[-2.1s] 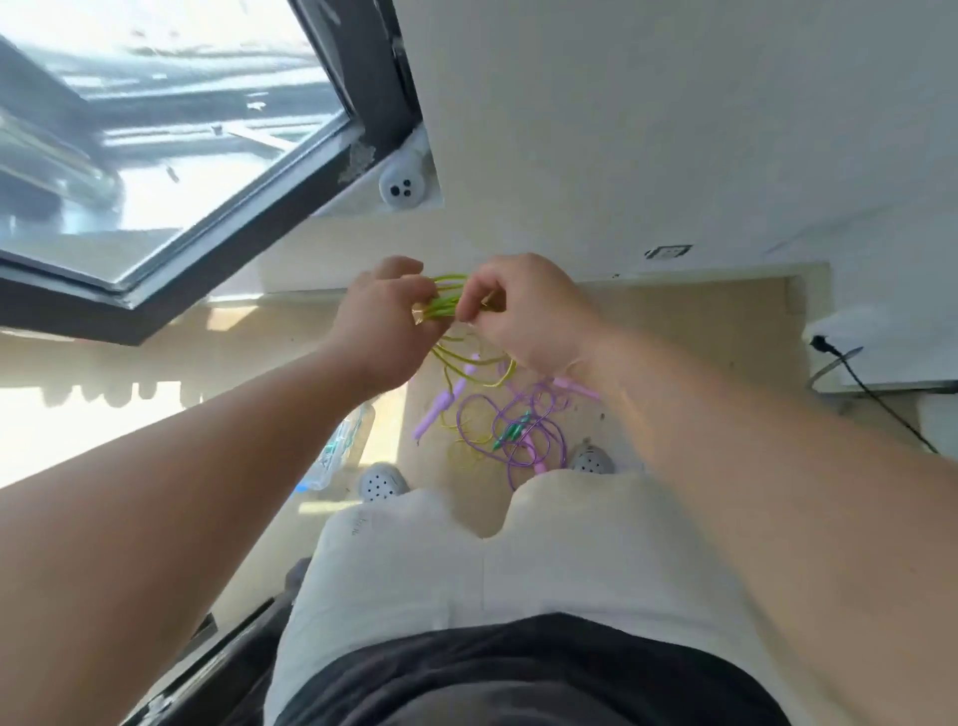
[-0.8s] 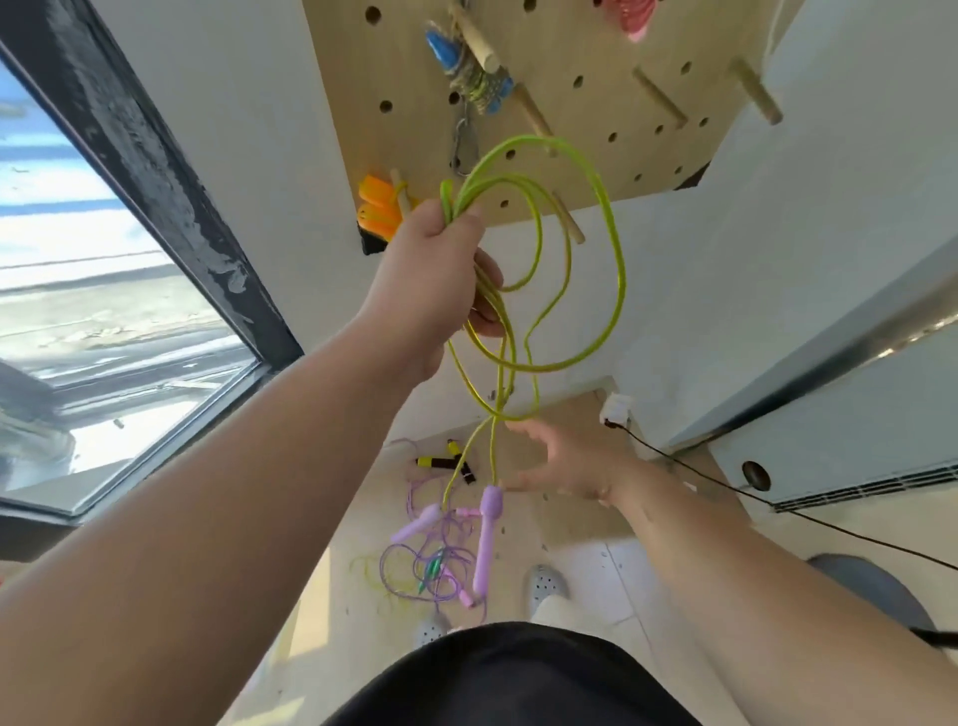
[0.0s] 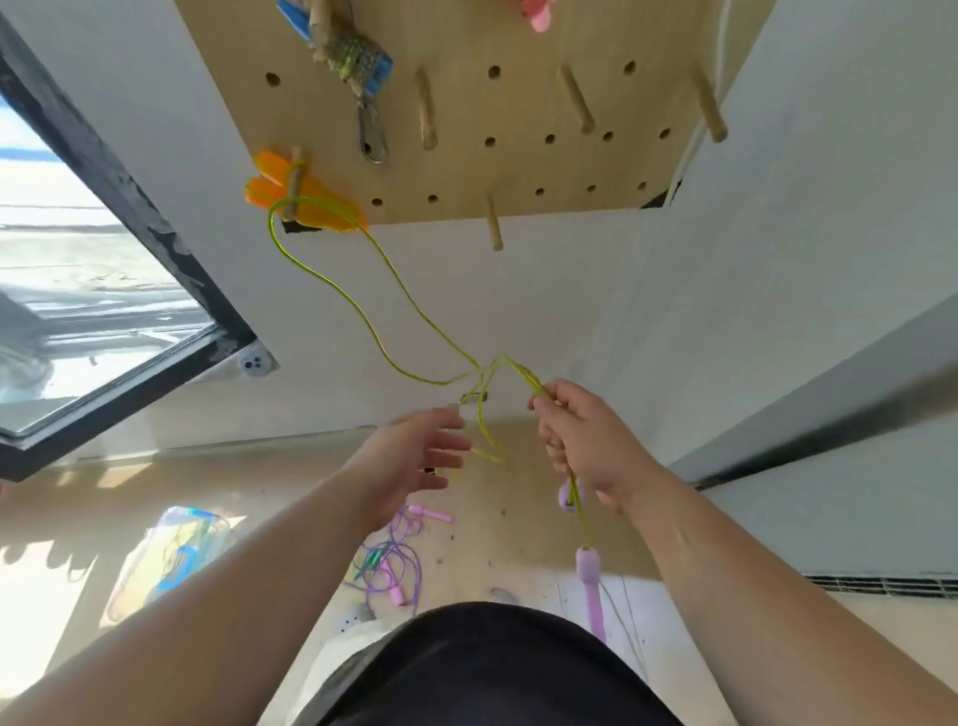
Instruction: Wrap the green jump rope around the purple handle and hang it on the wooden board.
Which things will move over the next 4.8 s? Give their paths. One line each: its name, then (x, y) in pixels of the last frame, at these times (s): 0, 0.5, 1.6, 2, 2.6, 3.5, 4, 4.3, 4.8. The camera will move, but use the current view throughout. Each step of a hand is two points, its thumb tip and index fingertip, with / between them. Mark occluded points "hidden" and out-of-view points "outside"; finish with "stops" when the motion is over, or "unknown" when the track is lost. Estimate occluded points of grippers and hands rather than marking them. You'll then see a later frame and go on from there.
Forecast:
green jump rope with purple handles: (509, 392) (527, 410) (482, 410) (521, 393) (551, 432) (450, 424) (368, 464) (329, 479) (423, 455)
left hand: (462, 410)/(464, 426) (568, 444)/(543, 467) (499, 337)/(481, 362) (526, 380)/(505, 381) (520, 477)/(530, 441) (418, 418)/(410, 406) (376, 474)/(357, 475) (363, 468)/(342, 464) (467, 411)/(445, 446)
right hand: (537, 401)/(532, 416) (553, 360)/(560, 383) (502, 431)/(480, 447) (540, 399)/(531, 423) (612, 404)/(592, 356) (574, 445)/(563, 470) (540, 510)/(534, 536) (451, 518)/(453, 550) (541, 532)/(496, 486)

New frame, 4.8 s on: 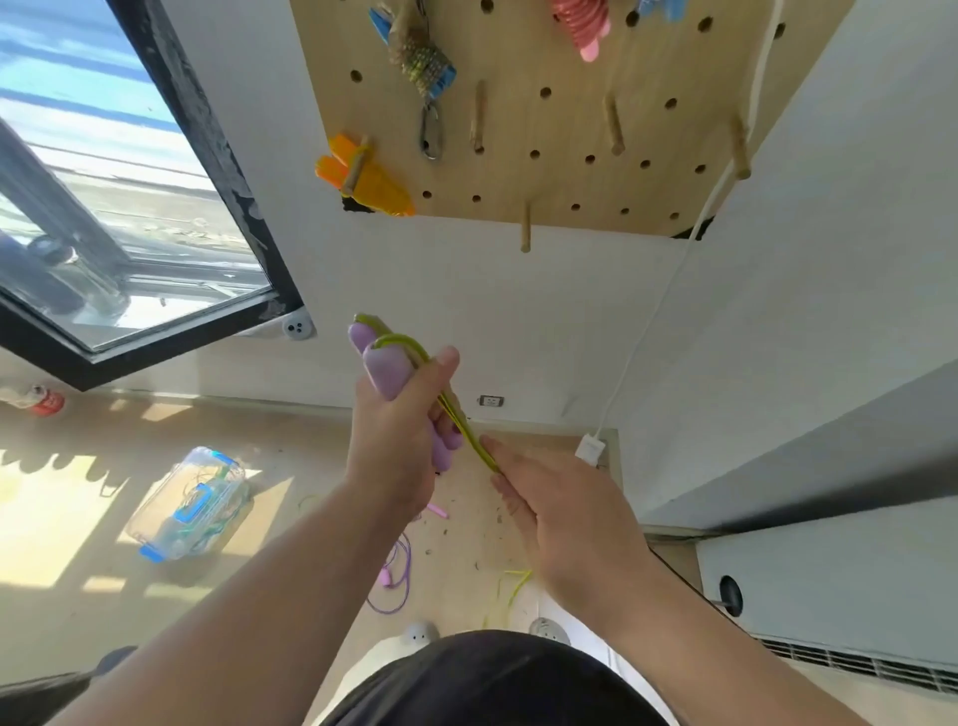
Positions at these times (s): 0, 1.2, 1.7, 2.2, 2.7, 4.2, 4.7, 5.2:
green jump rope with purple handles: (410, 389) (457, 409) (453, 412) (472, 421) (531, 453) (558, 499) (525, 389) (566, 373)
left hand: (453, 357)/(431, 387) (479, 364)/(496, 358) (458, 361)/(479, 354) (495, 398)/(436, 326) (513, 454)/(513, 438) (510, 500)/(527, 504) (494, 399)/(490, 397) (557, 429)/(549, 405)
right hand: (497, 473)/(470, 434) (513, 431)/(490, 462) (508, 430)/(491, 462) (530, 430)/(524, 458) (553, 439)/(532, 417) (568, 447)/(592, 440) (580, 377)/(607, 412) (631, 372)/(637, 389)

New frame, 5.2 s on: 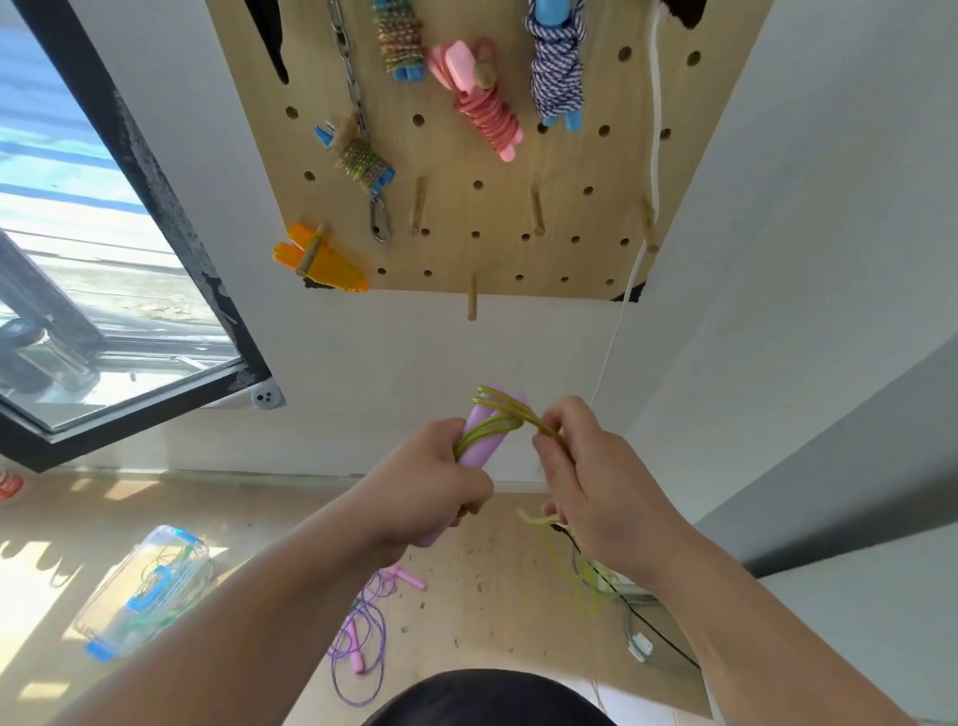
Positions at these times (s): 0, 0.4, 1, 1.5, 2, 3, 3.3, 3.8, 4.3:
green jump rope with purple handles: (479, 439) (470, 433) (483, 480) (501, 454) (509, 413) (535, 421) (528, 409) (514, 437) (528, 425)
left hand: (473, 493)/(467, 469) (473, 491)/(465, 462) (504, 530)/(518, 499) (535, 485)/(514, 467) (498, 483)/(488, 452) (553, 493)/(522, 439) (495, 463)/(497, 420) (499, 500)/(555, 463) (532, 453)/(514, 405)
right hand: (537, 435)/(543, 451) (545, 409)/(530, 444) (508, 420)/(499, 435) (518, 401)/(515, 407) (543, 385)/(516, 365) (557, 388)/(553, 409) (556, 389)/(542, 403) (564, 402)/(534, 384) (553, 385)/(550, 405)

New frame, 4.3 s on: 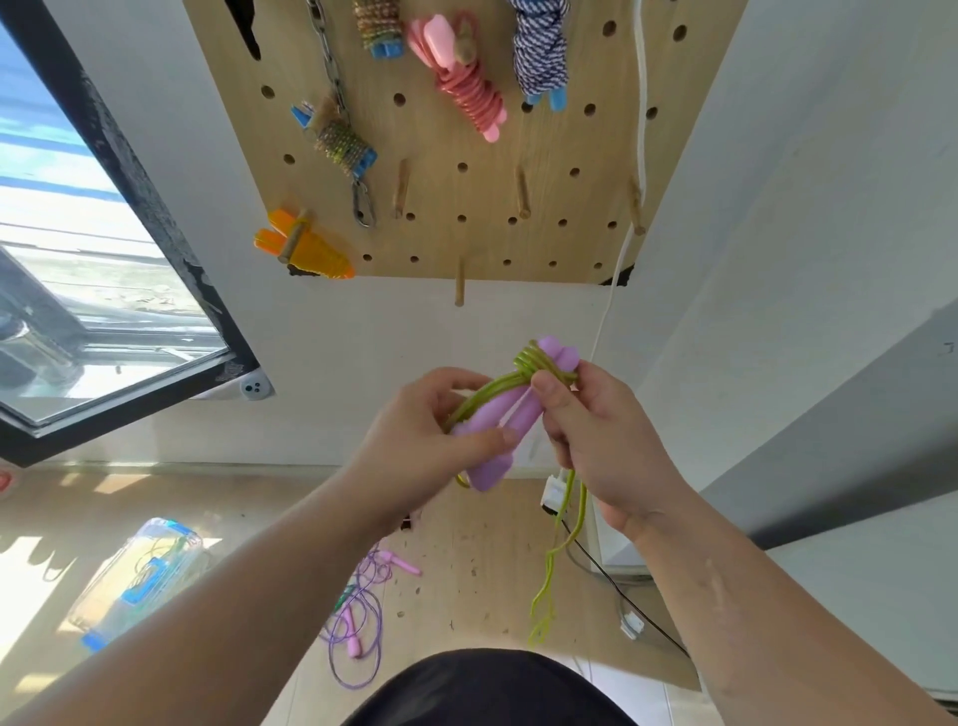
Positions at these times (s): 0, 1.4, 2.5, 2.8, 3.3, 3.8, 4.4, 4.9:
green jump rope with purple handles: (512, 409) (514, 395) (521, 363) (519, 360) (518, 392) (538, 388) (518, 371) (515, 378)
left hand: (516, 436)/(499, 389) (505, 428)/(570, 403) (520, 423)/(493, 364) (507, 412)/(502, 358) (502, 415)/(538, 401) (544, 444)/(503, 370) (506, 430)/(490, 384) (503, 432)/(534, 412)
right hand: (536, 368)/(534, 388) (571, 367)/(531, 344) (544, 348)/(559, 349) (566, 355)/(564, 346) (543, 375)/(533, 341) (556, 361)/(556, 362) (552, 380)/(540, 371) (553, 370)/(554, 317)

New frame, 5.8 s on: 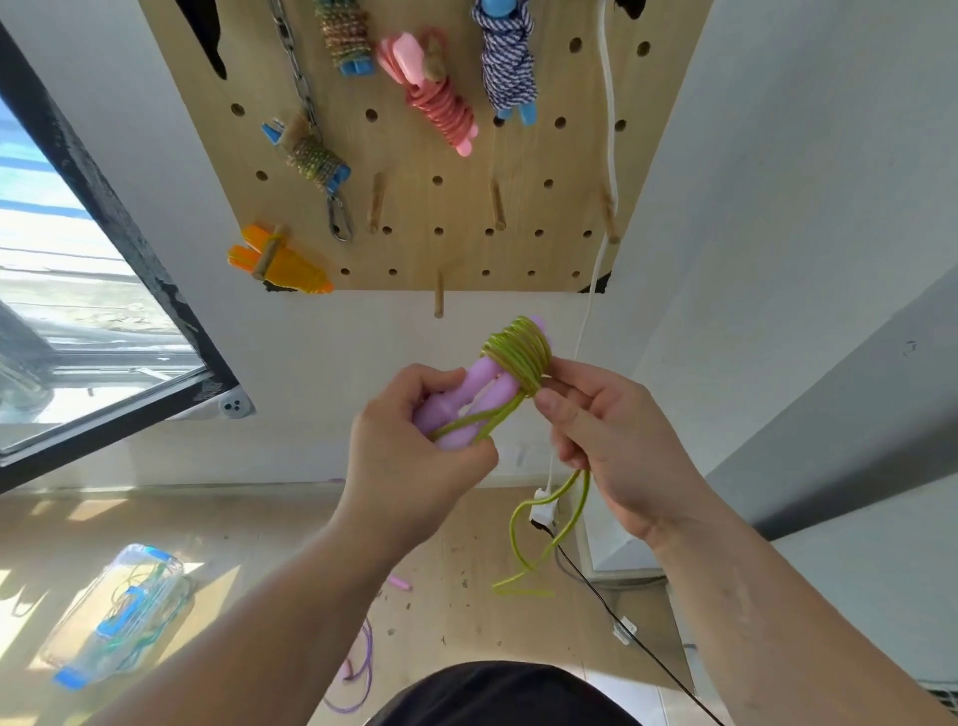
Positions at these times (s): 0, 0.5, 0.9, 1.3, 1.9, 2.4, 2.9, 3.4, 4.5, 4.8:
green jump rope with purple handles: (488, 383) (636, 430) (662, 446) (672, 412) (666, 434) (682, 413) (694, 433) (682, 418) (646, 431) (577, 407)
left hand: (481, 446)/(468, 391) (636, 473)/(637, 438) (676, 494)/(638, 413) (624, 462)/(649, 399) (634, 488)/(646, 427) (693, 477)/(666, 419) (725, 484)/(681, 440) (655, 424)/(657, 443) (635, 473)/(602, 430) (563, 440)/(540, 419)
right hand: (534, 396)/(524, 362) (688, 432)/(670, 357) (696, 425)/(705, 378) (717, 393)/(719, 372) (692, 432)/(704, 455) (753, 419)/(700, 395) (735, 410)/(711, 391) (735, 415)/(708, 377) (666, 411)/(669, 441) (608, 408)/(598, 420)

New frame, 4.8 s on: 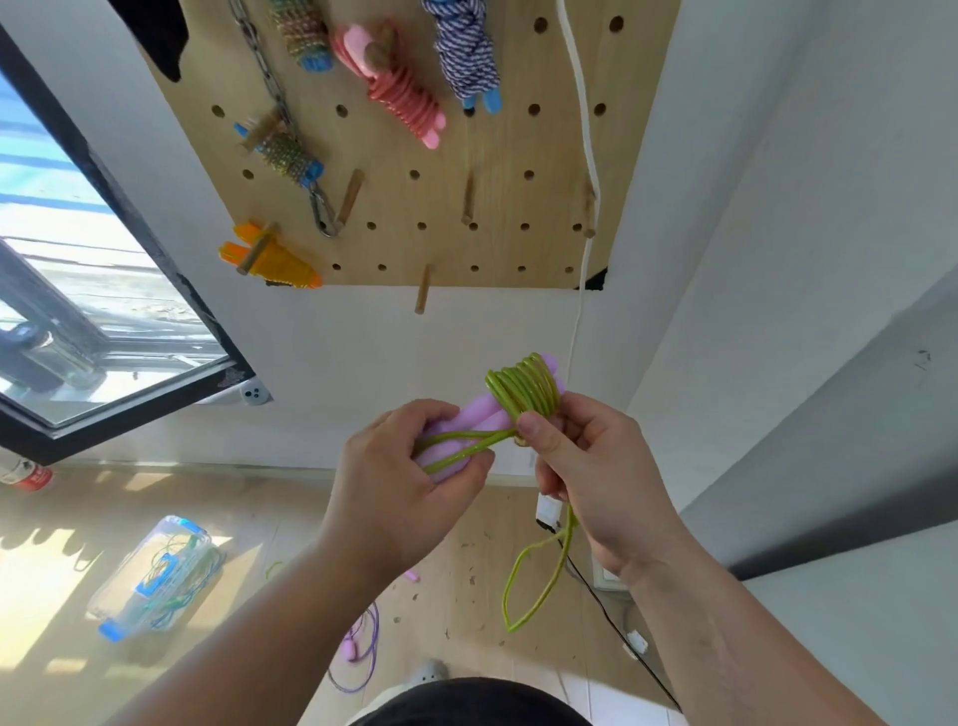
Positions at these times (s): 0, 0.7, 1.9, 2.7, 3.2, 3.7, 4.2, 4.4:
green jump rope with purple handles: (495, 412) (344, 403) (301, 349) (324, 375) (314, 358) (315, 354) (281, 343) (296, 362)
left hand: (479, 446)/(458, 422) (304, 402)/(356, 411) (282, 356)/(292, 375) (334, 426)/(305, 364) (303, 393)/(313, 369) (292, 381)/(316, 357) (277, 386)/(286, 362) (250, 376)/(296, 382)
right hand: (521, 415)/(522, 426) (348, 396)/(384, 349) (320, 351)/(332, 318) (322, 351)/(342, 397) (333, 362)/(322, 384) (337, 373)/(338, 356) (312, 358)/(310, 326) (316, 355)/(363, 330)

